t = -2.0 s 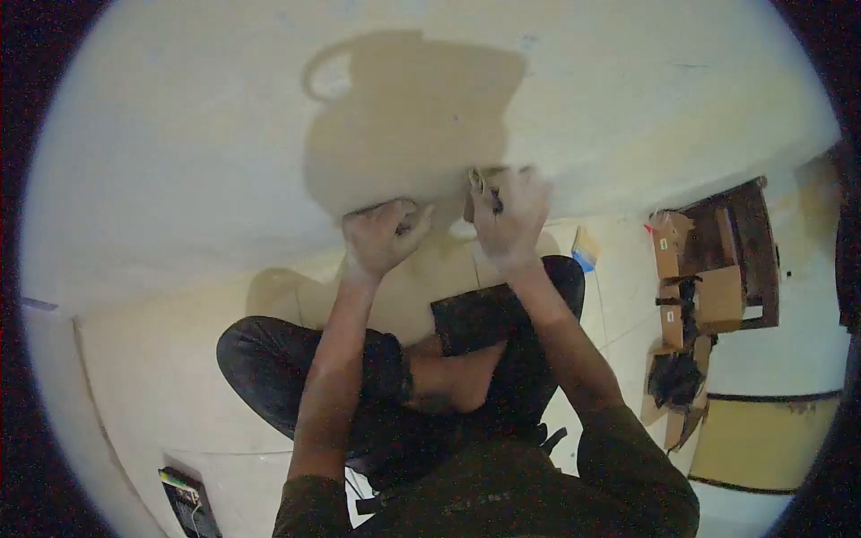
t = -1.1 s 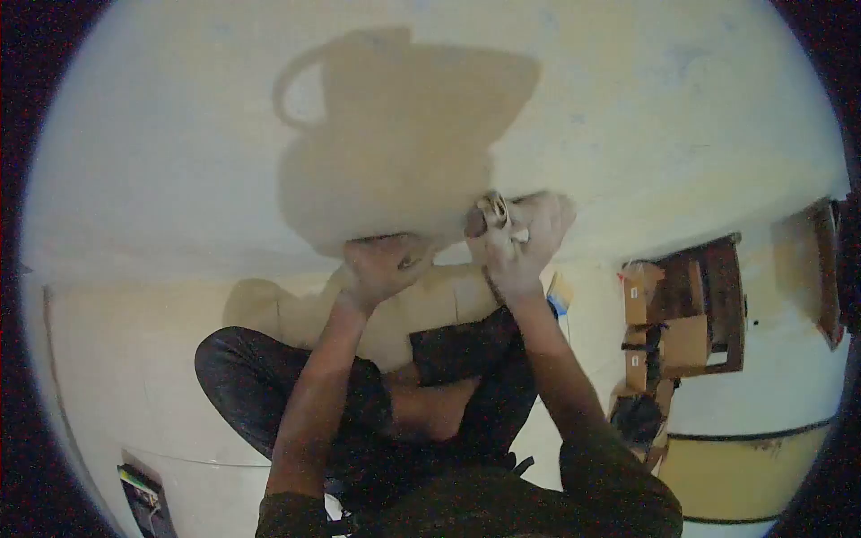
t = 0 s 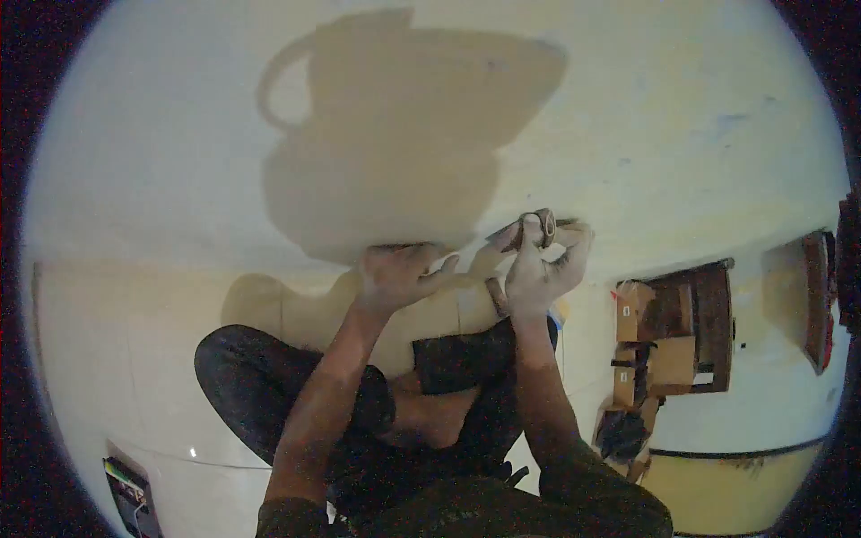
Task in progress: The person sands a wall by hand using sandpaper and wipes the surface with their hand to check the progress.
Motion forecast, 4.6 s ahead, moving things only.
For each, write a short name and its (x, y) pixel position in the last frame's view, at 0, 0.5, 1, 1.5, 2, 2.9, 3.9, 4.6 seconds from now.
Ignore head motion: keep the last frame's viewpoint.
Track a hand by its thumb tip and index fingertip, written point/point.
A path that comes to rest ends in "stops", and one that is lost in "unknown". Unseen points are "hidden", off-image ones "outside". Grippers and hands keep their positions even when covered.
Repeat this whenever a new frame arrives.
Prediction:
folded piece of sandpaper: (533, 229) (479, 288) (459, 297) (444, 306) (436, 309) (428, 317) (578, 244) (580, 244)
left hand: (452, 258)/(438, 254) (449, 261)/(438, 254) (689, 218)/(769, 188) (608, 270)/(643, 230) (710, 198)/(779, 165) (651, 204)/(718, 161) (693, 161)/(763, 112) (667, 167)/(741, 112)
right hand: (524, 229)/(535, 242) (487, 285)/(486, 294) (460, 291)/(448, 293) (447, 296)/(437, 301) (443, 296)/(432, 300) (432, 307)/(426, 303) (583, 235)/(583, 244) (578, 236)/(584, 243)

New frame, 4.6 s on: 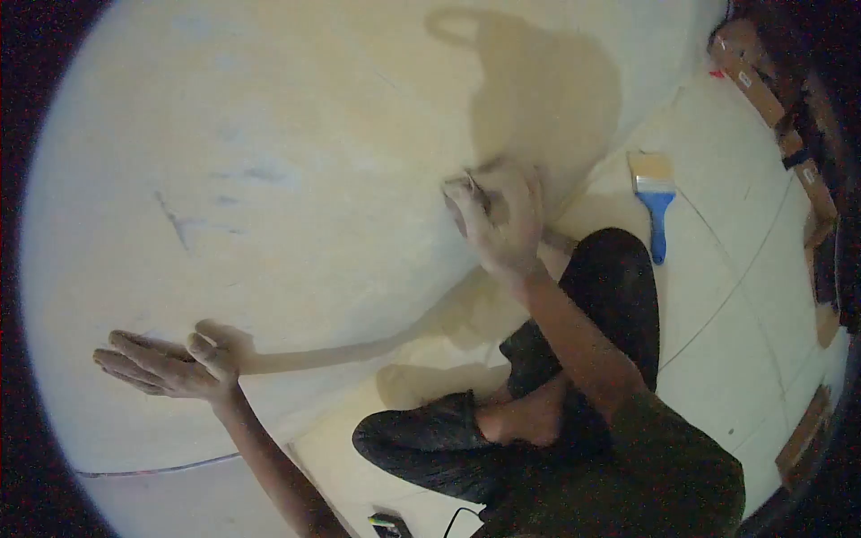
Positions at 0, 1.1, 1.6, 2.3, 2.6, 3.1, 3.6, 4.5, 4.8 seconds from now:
folded piece of sandpaper: (467, 195) (425, 187) (439, 221) (353, 182) (410, 201) (372, 184) (319, 185) (395, 207) (431, 245)
right hand: (451, 194)/(471, 188) (417, 182)/(435, 183) (409, 207)/(425, 195) (361, 190)/(380, 172) (400, 207)/(414, 197) (364, 196)/(388, 183) (322, 195)/(339, 178) (382, 211)/(402, 202) (415, 236)/(432, 230)

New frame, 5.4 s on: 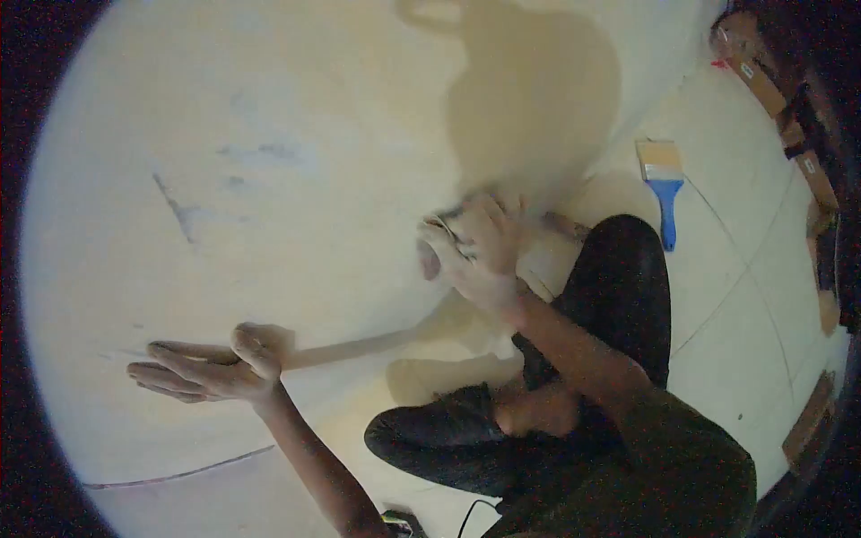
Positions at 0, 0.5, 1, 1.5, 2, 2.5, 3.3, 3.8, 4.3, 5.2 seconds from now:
folded piece of sandpaper: (437, 239) (404, 236) (437, 239) (443, 261) (439, 246) (444, 268) (450, 250) (448, 252) (455, 255) (477, 233)
right hand: (429, 236)/(446, 234) (406, 232)/(424, 233) (426, 234)/(440, 232) (431, 248)/(450, 253) (433, 246)/(448, 244) (432, 255)/(454, 257) (441, 251)/(463, 255) (446, 241)/(465, 251) (453, 236)/(470, 242) (465, 228)/(485, 233)

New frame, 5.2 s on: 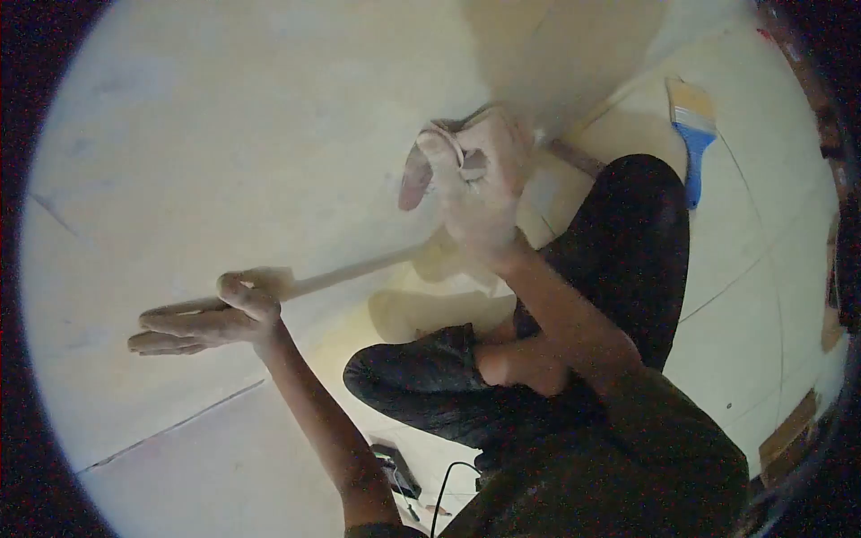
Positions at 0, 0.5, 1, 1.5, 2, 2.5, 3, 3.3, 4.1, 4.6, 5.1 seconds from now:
folded piece of sandpaper: (430, 161) (427, 164) (420, 184) (424, 165) (435, 129) (451, 131) (442, 153) (450, 162) (435, 150) (410, 200) (408, 203)
left hand: (228, 271)/(176, 287) (223, 261)/(145, 293) unknown
right hand: (413, 156)/(441, 161) (423, 144)/(451, 150) (419, 150)/(446, 155) (425, 146)/(454, 153) (428, 130)/(452, 139) (442, 130)/(470, 140) (457, 102)/(480, 124) (435, 141)/(465, 149) (430, 138)/(460, 144) (397, 186)/(431, 189) (396, 188)/(427, 187)

